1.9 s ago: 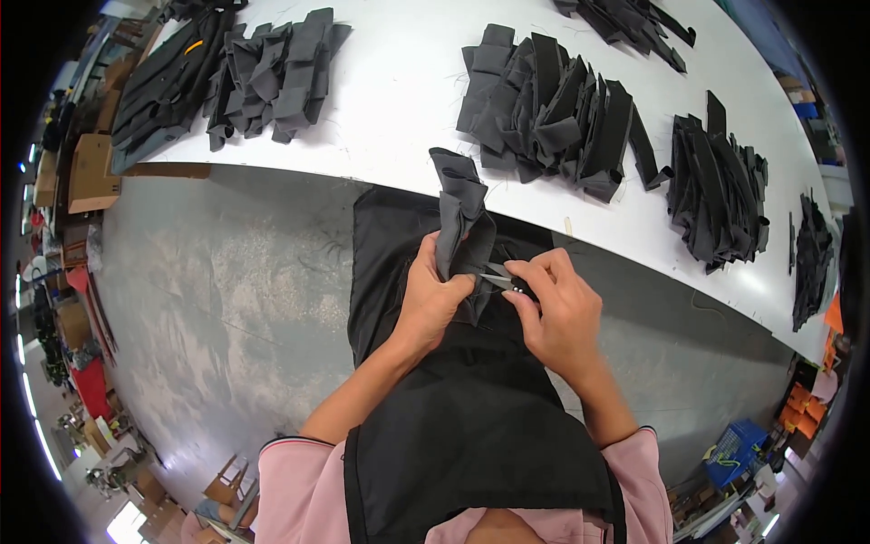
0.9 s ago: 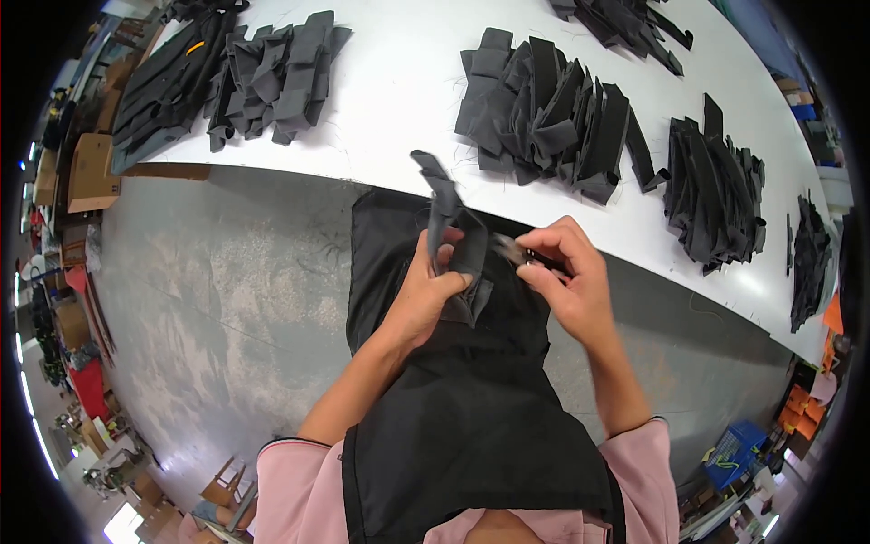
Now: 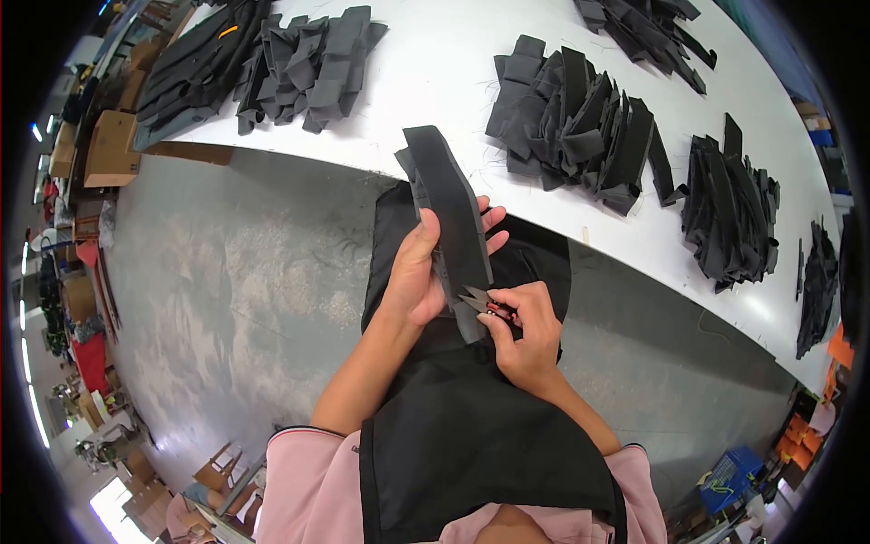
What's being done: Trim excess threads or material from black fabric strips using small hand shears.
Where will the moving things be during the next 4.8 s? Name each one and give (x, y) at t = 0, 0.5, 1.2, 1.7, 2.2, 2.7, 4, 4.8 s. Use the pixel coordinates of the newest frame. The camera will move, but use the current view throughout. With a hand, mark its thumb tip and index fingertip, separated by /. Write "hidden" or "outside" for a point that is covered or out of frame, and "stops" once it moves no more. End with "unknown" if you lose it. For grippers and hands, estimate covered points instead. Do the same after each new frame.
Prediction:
dark gray sewn fabric strip: (451, 228) (451, 228) (453, 228) (459, 221) (464, 231) hidden (464, 241) (465, 246)
small black thread snips with orange loop: (491, 307) (486, 310) (488, 316) (502, 283) (495, 284) (522, 280) (534, 292) (472, 299)
left hand: (418, 207)/(473, 197) (416, 208)/(470, 198) (421, 209)/(472, 203) (435, 218)/(479, 205) (443, 223)/(480, 212) unknown
right hand: (486, 311)/(497, 294) (482, 316)/(490, 300) (482, 316)/(491, 300) (498, 288)/(509, 271) (496, 285)/(502, 273) (522, 287)/(529, 272) (519, 296)/(529, 278) (466, 303)/(474, 289)

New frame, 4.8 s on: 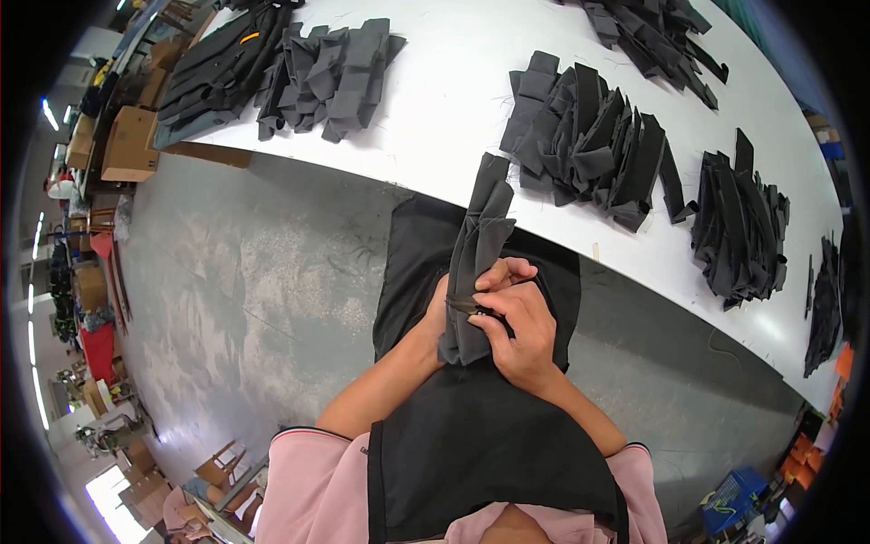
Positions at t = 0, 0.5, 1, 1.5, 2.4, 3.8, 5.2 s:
dark gray sewn fabric strip: (476, 258) (485, 259) (496, 273) (507, 273) (512, 278) (504, 287) (484, 240)
small black thread snips with orange loop: (481, 310) (510, 309) (517, 318) (559, 277) (556, 283) (554, 240) (579, 271)
left hand: (492, 263)/(481, 289) (464, 234)/(502, 267) (481, 245)/(512, 247) (487, 250)/(513, 244) (503, 261)/(522, 248) (506, 262)/(527, 234) (496, 270)/(510, 232)
right hand: (475, 314)/(483, 300) (487, 317)/(508, 283) (486, 315)/(489, 292) (553, 283)/(564, 258) (552, 288)/(562, 264) (550, 247)/(552, 233) (572, 273)/(579, 259)

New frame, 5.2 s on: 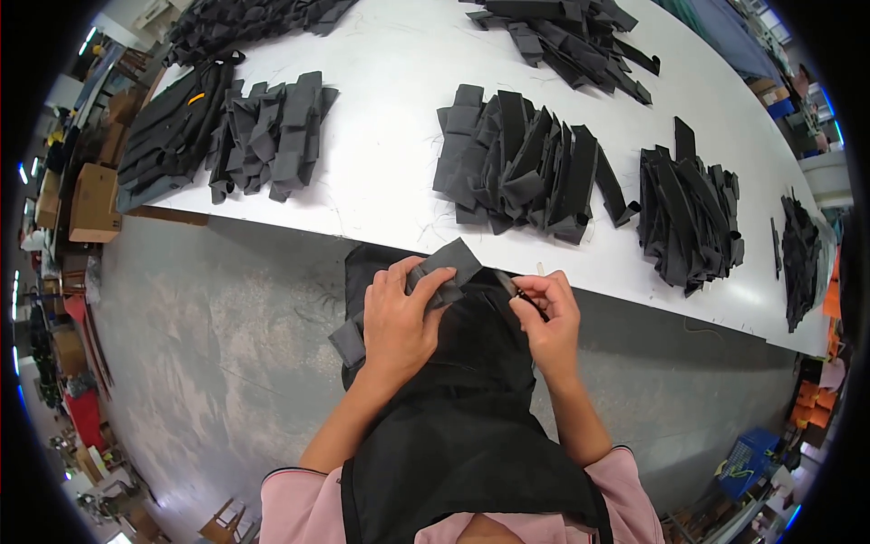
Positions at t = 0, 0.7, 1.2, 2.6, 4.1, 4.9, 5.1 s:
dark gray sewn fabric strip: (424, 282) (477, 319) (447, 302) (463, 316) (460, 314) stops
small black thread snips with orange loop: (521, 295) (522, 262) (501, 302) (482, 304) (498, 316) (477, 335) (475, 346)
left hand: (440, 308)/(447, 271) (445, 341)/(440, 263) (456, 299)/(456, 297) (468, 321)/(463, 320) (469, 314)/(472, 311) (460, 312)/(459, 314) (459, 321)/(452, 310)
right hand: (514, 298)/(518, 284) (497, 264)/(498, 266) (492, 311)/(502, 286) (496, 308)/(493, 292) (500, 321)/(503, 305) (480, 336)/(474, 319) (473, 332)/(461, 315)

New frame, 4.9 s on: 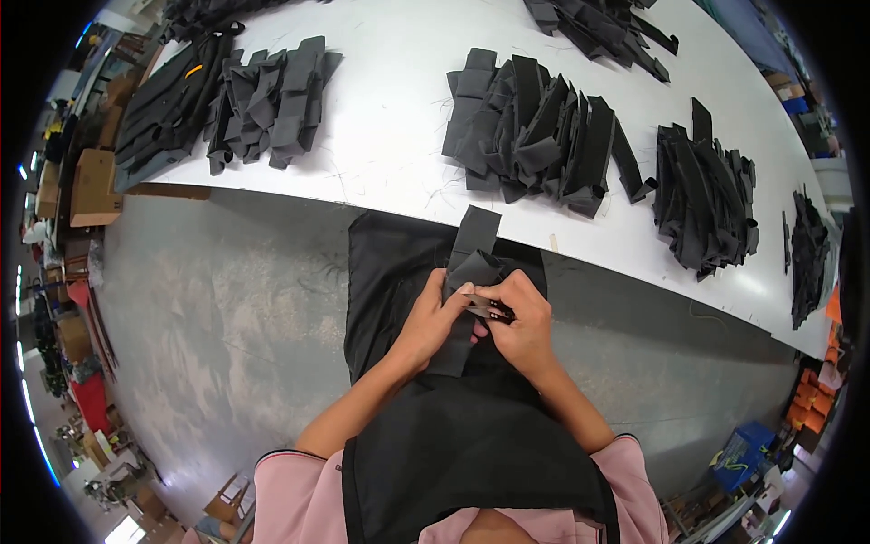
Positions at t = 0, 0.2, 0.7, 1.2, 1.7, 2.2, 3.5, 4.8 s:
dark gray sewn fabric strip: (466, 282) (471, 278) (470, 285) (465, 308) (467, 297) (460, 288) (458, 275) (470, 281)
small black thread snips with orange loop: (489, 309) (487, 320) (486, 292) (483, 305) (485, 300) (480, 294) (524, 281) (504, 276)
left hand: (472, 283)/(470, 285) (470, 292)/(463, 281) (474, 294)/(473, 287) (478, 314)/(479, 308) (476, 309)/(476, 300) (457, 283)/(469, 279) (454, 277)/(464, 257) (464, 295)/(458, 254)
right hand: (492, 309)/(487, 291) (485, 305)/(474, 286) (492, 304)/(494, 283) (493, 311)/(491, 293) (491, 309)/(491, 293) (485, 299)/(482, 281) (518, 289)/(527, 268) (502, 283)/(507, 260)

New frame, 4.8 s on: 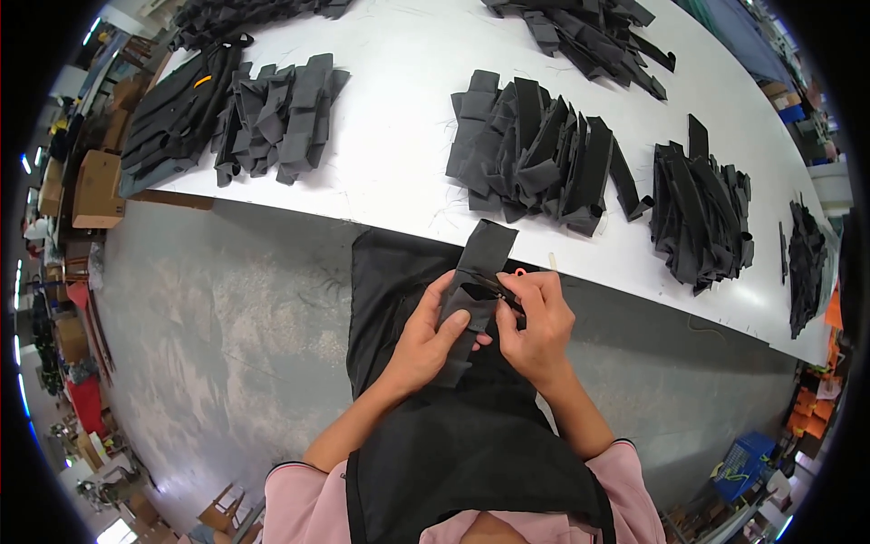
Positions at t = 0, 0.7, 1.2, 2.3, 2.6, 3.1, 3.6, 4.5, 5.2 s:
dark gray sewn fabric strip: (470, 299) (475, 303) (478, 306) (470, 309) (475, 312) (471, 305) (411, 244) (350, 245) (328, 282)
small black thread snips with orange loop: (503, 294) (493, 296) (509, 304) (537, 287) (545, 274) (546, 273) (480, 335) (429, 345) (403, 373)
left hand: (465, 312)/(459, 273) (472, 317)/(467, 278) (471, 322)/(469, 283) (465, 310)/(476, 288) (471, 313)/(477, 287) (469, 305)/(475, 277) (397, 228)/(419, 226) (332, 240)/(354, 237) (316, 284)/(335, 272)
right hand: (501, 301)/(506, 279) (507, 305)/(499, 282) (505, 308)/(499, 286) (529, 290)/(542, 274) (538, 277)/(549, 265) (539, 272)/(546, 259) (481, 341)/(479, 322) (433, 347)/(426, 335) (408, 374)/(407, 365)

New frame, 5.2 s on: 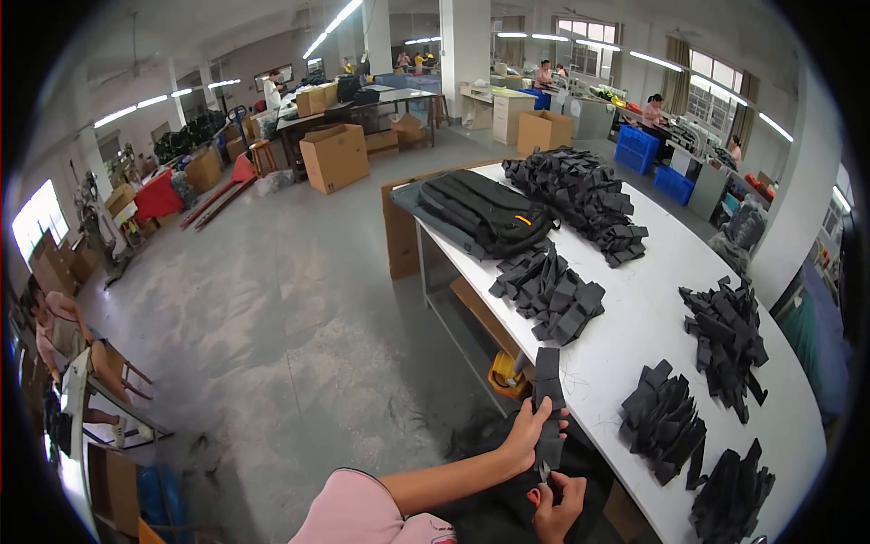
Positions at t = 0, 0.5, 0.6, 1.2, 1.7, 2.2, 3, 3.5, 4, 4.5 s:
dark gray sewn fabric strip: (549, 403) (518, 414) (514, 416) (534, 410) (539, 398) (545, 393) (558, 396) (563, 412) (565, 418) (566, 425)
small black thread snips with orange loop: (548, 479) (527, 490) (528, 490) (539, 484) (547, 482) (549, 470) (577, 463) (524, 486) (570, 472) (572, 473)
left hand: (549, 397)/(552, 402) (513, 404)/(520, 408) (509, 407)/(518, 409) (528, 397)/(538, 401) (535, 386)/(540, 390) (541, 380)/(546, 384) (558, 388)/(562, 392) (571, 398)/(569, 401) (576, 404)/(573, 403) (575, 412)/(575, 412)
right hand: (550, 481)/(557, 475) (526, 493)/(533, 486) (522, 494)/(530, 486) (523, 474)/(531, 475) (542, 485)/(556, 471) (543, 472)/(557, 460) (566, 465)/(583, 451) (532, 490)/(535, 470) (561, 478)/(576, 462) (566, 477)/(578, 464)

